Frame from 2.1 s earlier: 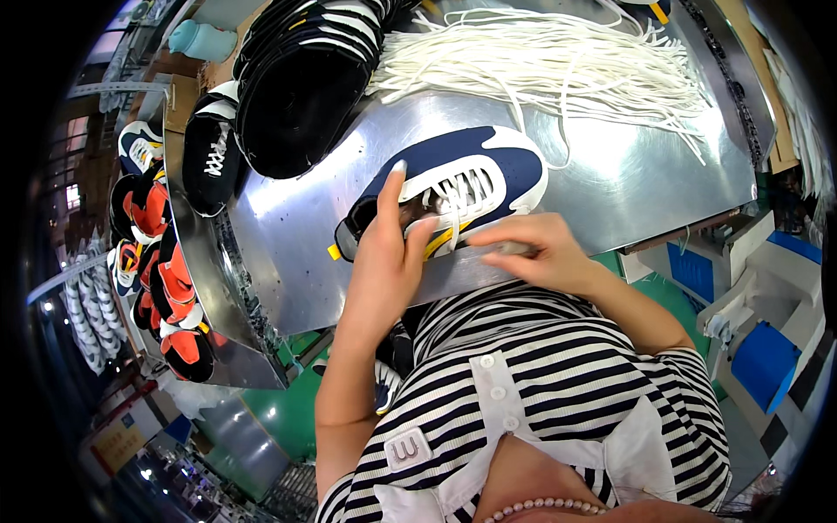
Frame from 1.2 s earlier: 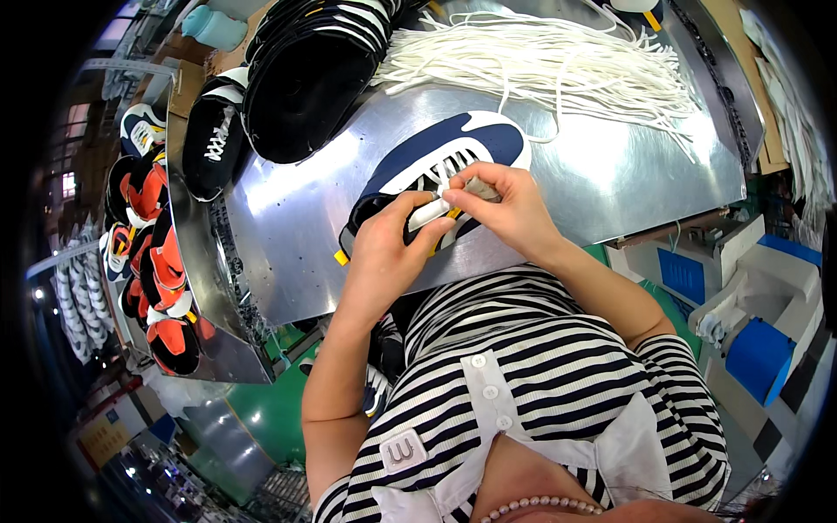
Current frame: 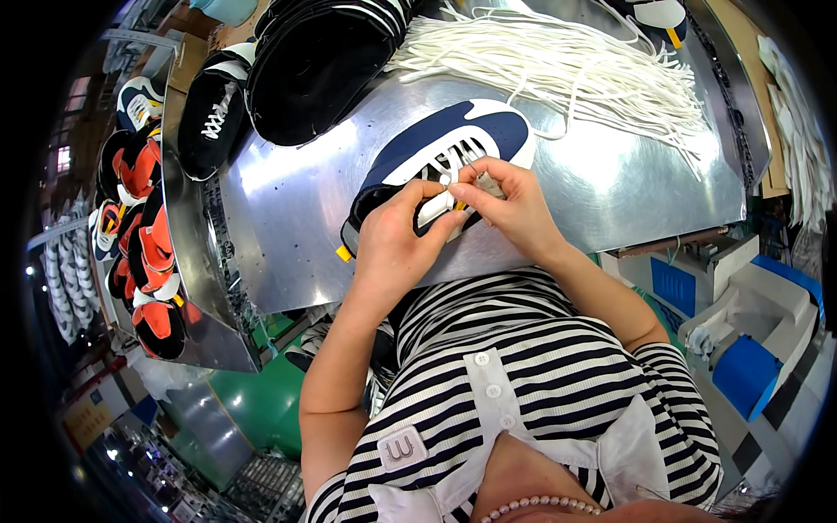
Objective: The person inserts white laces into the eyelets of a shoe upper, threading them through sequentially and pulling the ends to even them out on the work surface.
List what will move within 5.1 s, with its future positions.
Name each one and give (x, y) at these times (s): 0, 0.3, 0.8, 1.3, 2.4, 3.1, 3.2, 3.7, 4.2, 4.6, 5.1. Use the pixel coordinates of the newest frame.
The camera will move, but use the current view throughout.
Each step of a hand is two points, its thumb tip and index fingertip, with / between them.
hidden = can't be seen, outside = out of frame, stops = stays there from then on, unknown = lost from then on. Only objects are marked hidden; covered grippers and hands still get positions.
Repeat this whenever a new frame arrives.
navy and white shoe upper: (438, 167) (439, 166) (444, 167) (458, 177) (263, 255) (206, 139) stops
navy and white shoe upper: (315, 77) (315, 77) (315, 77) (315, 77) (315, 77) (315, 77) (312, 76) (355, 175) (371, 207) (367, 184) (366, 198)
white shoelace: (454, 167) (456, 169) (460, 163) (472, 179) (307, 194) (208, 137) stops
white shoelace: hidden hidden hidden hidden (492, 195) (477, 189) (474, 198) (542, 196) (472, 231) (464, 227) (459, 235)
lacing awl with wrapped handle: (489, 187) (492, 194) (504, 214) hidden hidden (473, 114) (438, 138) (601, 218) (446, 163) (459, 177) (465, 190)
left hand: (461, 218)/(442, 195) (453, 207)/(434, 194) (453, 208)/(437, 192) (452, 221)/(449, 201) (214, 306)/(216, 246) (256, 120)/(246, 122) (281, 120)/(266, 124) (445, 211)/(414, 179) (388, 167)/(418, 191) (390, 169)/(415, 172) (405, 184)/(412, 179)
right hand: (453, 192)/(455, 194) (473, 199)/(478, 182) (486, 214)/(491, 212) (496, 206)/(501, 197) (509, 98)/(509, 99) (449, 133)/(450, 125) (418, 161)/(415, 156) (573, 250)/(564, 236) (427, 169)/(426, 164) (432, 186)/(430, 189) (439, 191)/(442, 182)

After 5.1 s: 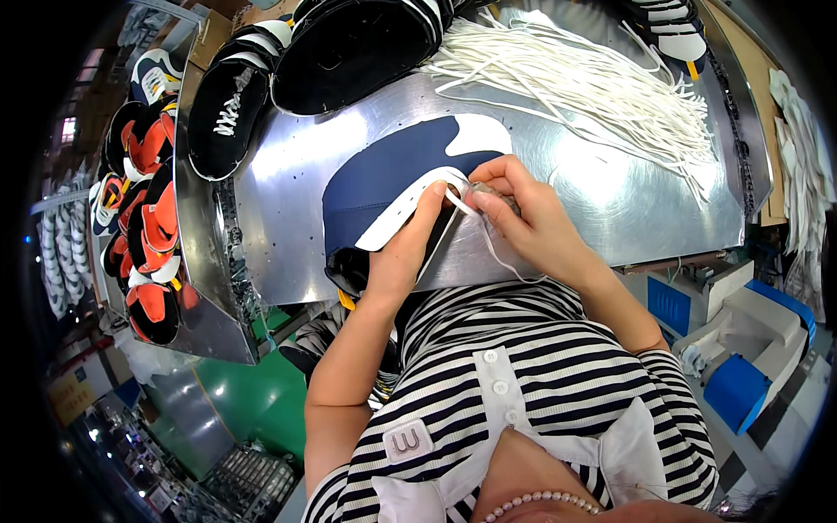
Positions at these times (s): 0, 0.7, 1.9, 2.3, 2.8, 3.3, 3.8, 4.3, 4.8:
navy and white shoe upper: (405, 196) (395, 204) (430, 135) (435, 185) (435, 185) (443, 181) (452, 184) (417, 163) (422, 183)
white shoelace: (487, 242) (476, 250) (502, 230) (469, 186) (460, 166) (460, 153) (455, 146) (473, 228) (480, 236)
lacing awl with wrapped handle: (497, 199) hidden hidden (498, 149) (497, 132) (504, 202) (519, 169) (535, 136) (533, 153)
left hand: (437, 187)/(443, 183) (428, 201)/(435, 194) (401, 188)/(393, 166) (443, 202)/(437, 184) (466, 187)/(449, 190) (458, 186)/(439, 196) (456, 207)/(461, 188) (439, 202)/(435, 190) (436, 195)/(435, 186)
right hand: (473, 198)/(474, 188) (501, 193)/(494, 171) (557, 288)/(557, 282) (466, 154)/(462, 152) (467, 134)/(467, 129) (490, 203)/(495, 200) (470, 201)/(481, 181) (492, 162)/(508, 123) (494, 165)/(513, 143)

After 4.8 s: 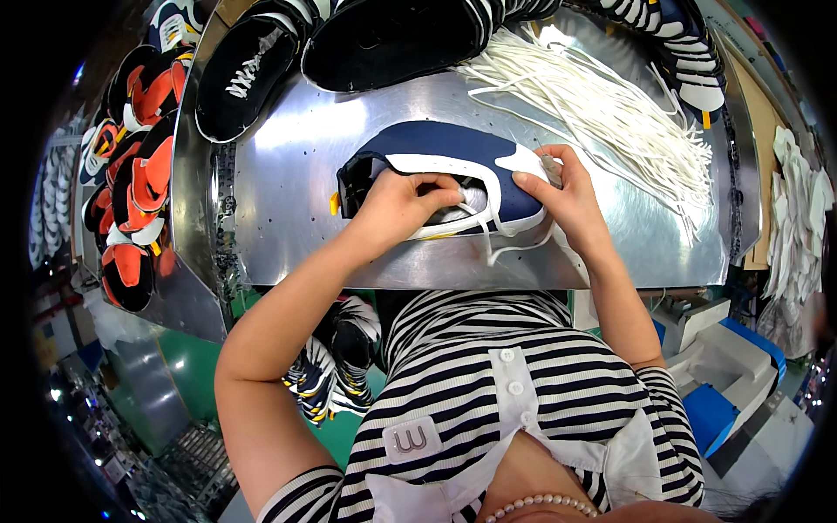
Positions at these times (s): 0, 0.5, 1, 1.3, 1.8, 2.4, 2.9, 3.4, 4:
navy and white shoe upper: (442, 180) (463, 164) (476, 162) (466, 157) (473, 150) (473, 152) (457, 155) (490, 153) (493, 153)
white shoelace: (488, 242) (377, 177) (340, 176) (475, 147) (482, 146) (488, 148) (302, 166) (525, 177) (523, 177)
lacing awl with wrapped handle: (552, 170) (574, 167) (585, 166) (567, 155) (559, 156) (546, 145) (553, 152) (561, 160) (556, 146)
left hand: (451, 195)/(450, 186) (259, 169)/(256, 167) (177, 194)/(173, 196) (439, 150)/(434, 146) (458, 144)/(454, 141) (454, 142)/(453, 143) (126, 209)/(126, 214) (510, 145)/(509, 139) (481, 147)/(487, 145)
right hand: (514, 176)/(532, 157) (543, 165)/(550, 152) (559, 164)/(562, 154) (546, 156)/(564, 144) (521, 160)/(525, 137) (542, 141)/(538, 128) (526, 128)/(534, 116) (542, 156)/(530, 145) (533, 154)/(529, 137)

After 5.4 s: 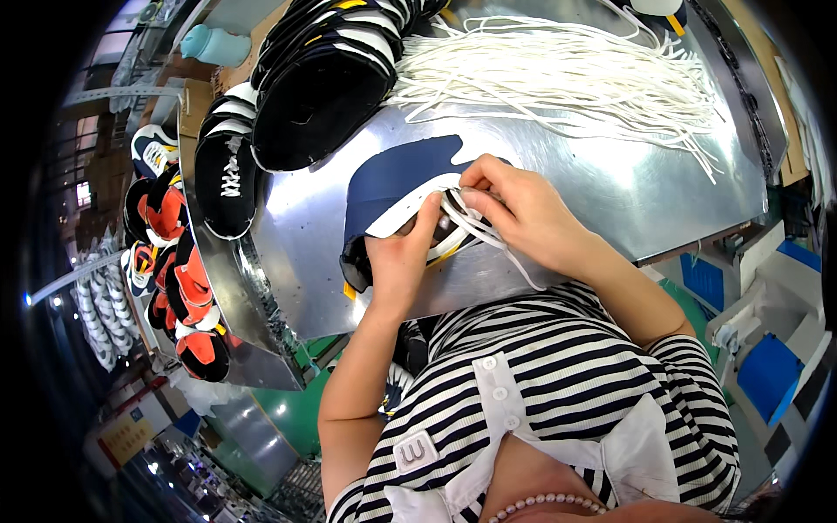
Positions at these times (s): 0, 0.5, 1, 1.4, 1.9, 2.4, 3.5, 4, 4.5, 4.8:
navy and white shoe upper: (412, 209) (420, 216) (419, 212) (421, 223) (431, 210) (429, 201) (425, 208) (416, 194) (431, 191) (428, 194)
white shoelace: (473, 229) (485, 252) (476, 235) (347, 261) (438, 214) (441, 198) (445, 240) (446, 228) (456, 215) (448, 220)
lacing awl with wrapped handle: (487, 194) (461, 176) (438, 162) (442, 147) (462, 183) (484, 223) (474, 231) (488, 238) (499, 236) (483, 252)
left hand: (436, 197)/(431, 191) (450, 215)/(453, 211) (444, 209)/(433, 188) (226, 398)/(202, 371) (441, 254)/(427, 256) (438, 231)/(402, 223) (453, 251)/(441, 244) (434, 237)/(391, 215) (440, 226)/(421, 202) (435, 222)/(419, 200)
right hand: (465, 199)/(466, 182) (458, 201)/(457, 182) (446, 170)/(446, 154) (446, 159)/(449, 139) (472, 211)/(462, 190) (470, 229)/(466, 207) (434, 209)/(452, 236) (472, 238)/(455, 257) (468, 252)/(460, 250) (455, 277)/(444, 269)

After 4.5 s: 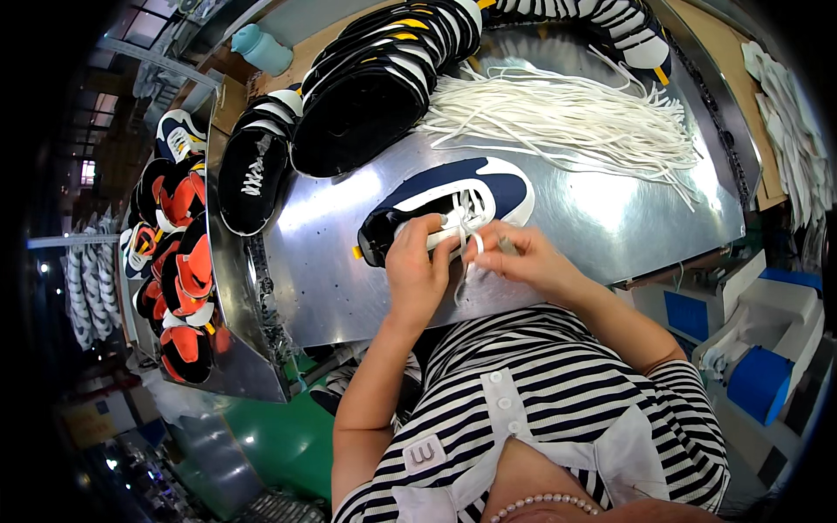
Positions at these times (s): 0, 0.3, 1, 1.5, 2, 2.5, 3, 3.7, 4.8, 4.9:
navy and white shoe upper: (447, 207) (443, 210) (436, 194) (453, 201) (446, 210) (442, 212) (447, 217) (448, 245) stops
white shoelace: (468, 229) (460, 233) (466, 217) (480, 231) (469, 226) (473, 220) (466, 215) (495, 252) (472, 242) (466, 244)
lacing awl with wrapped handle: (505, 247) (489, 262) (499, 224) (512, 222) (495, 205) (507, 245) (502, 225) (495, 195) (498, 219) (494, 219)
left hand: (452, 240)/(437, 215) (447, 236)/(435, 215) (457, 237)/(450, 233) (463, 249)/(464, 236) (455, 240)/(450, 226) (468, 239)/(449, 231) (474, 256)/(468, 238) (471, 284)/(463, 272) (444, 265)/(411, 228) (436, 261)/(411, 229)
right hand: (478, 259)/(469, 260) (464, 282)/(452, 277) (478, 230)/(486, 218) (493, 238)/(487, 239) (463, 212)/(462, 210) (489, 241)/(491, 231) (476, 245)/(486, 231) (478, 220)/(471, 205) (466, 242)/(463, 221) (463, 243)/(459, 222)

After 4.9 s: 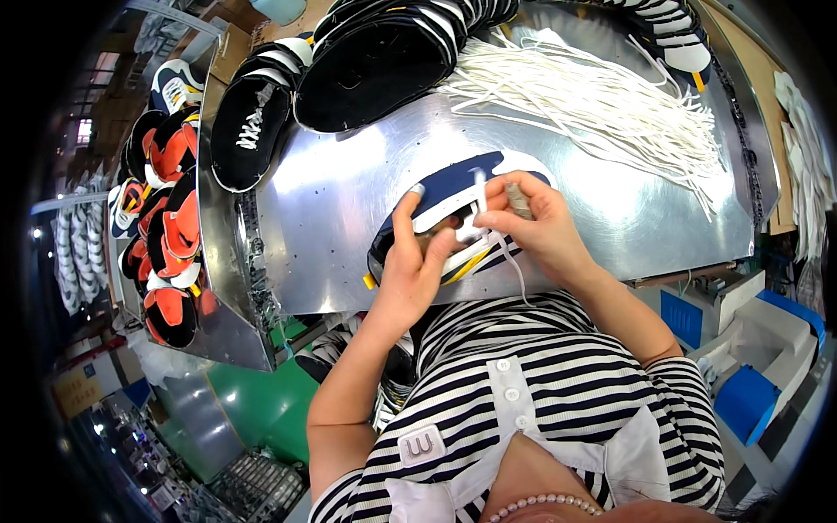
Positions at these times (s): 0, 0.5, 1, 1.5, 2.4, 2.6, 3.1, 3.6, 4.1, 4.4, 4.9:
navy and white shoe upper: (455, 216) (462, 221) (465, 226) (466, 228) (492, 212) (487, 188) (474, 175) (476, 196) (472, 196) (480, 198) (482, 210)
white shoelace: (484, 220) (479, 248) (495, 251) (500, 245) (512, 222) (509, 202) (501, 186) (510, 193) (503, 193) (504, 191) (507, 219)
lacing awl with wrapped handle: (518, 197) (500, 236) (523, 234) (531, 245) (543, 261) (550, 267) (538, 211) (542, 201) (551, 211) (553, 245) (538, 246)
left hand: (448, 235)/(422, 197) (464, 234)/(444, 217) (469, 240)/(449, 218) (455, 245)/(447, 212) (498, 253)/(495, 237) (487, 224)/(480, 208) (495, 228)/(494, 216) (490, 226)/(486, 208) (501, 229)/(480, 214) (501, 229)/(480, 217) (495, 245)/(488, 240)
right hand: (482, 219)/(479, 195) (478, 251)/(487, 220) (500, 232)/(502, 228) (520, 220)/(519, 203) (532, 266)/(542, 255) (537, 273)/(541, 260) (513, 214)/(513, 210) (517, 204)/(517, 193) (530, 212)/(540, 195) (533, 238)/(538, 231) (521, 244)/(531, 229)

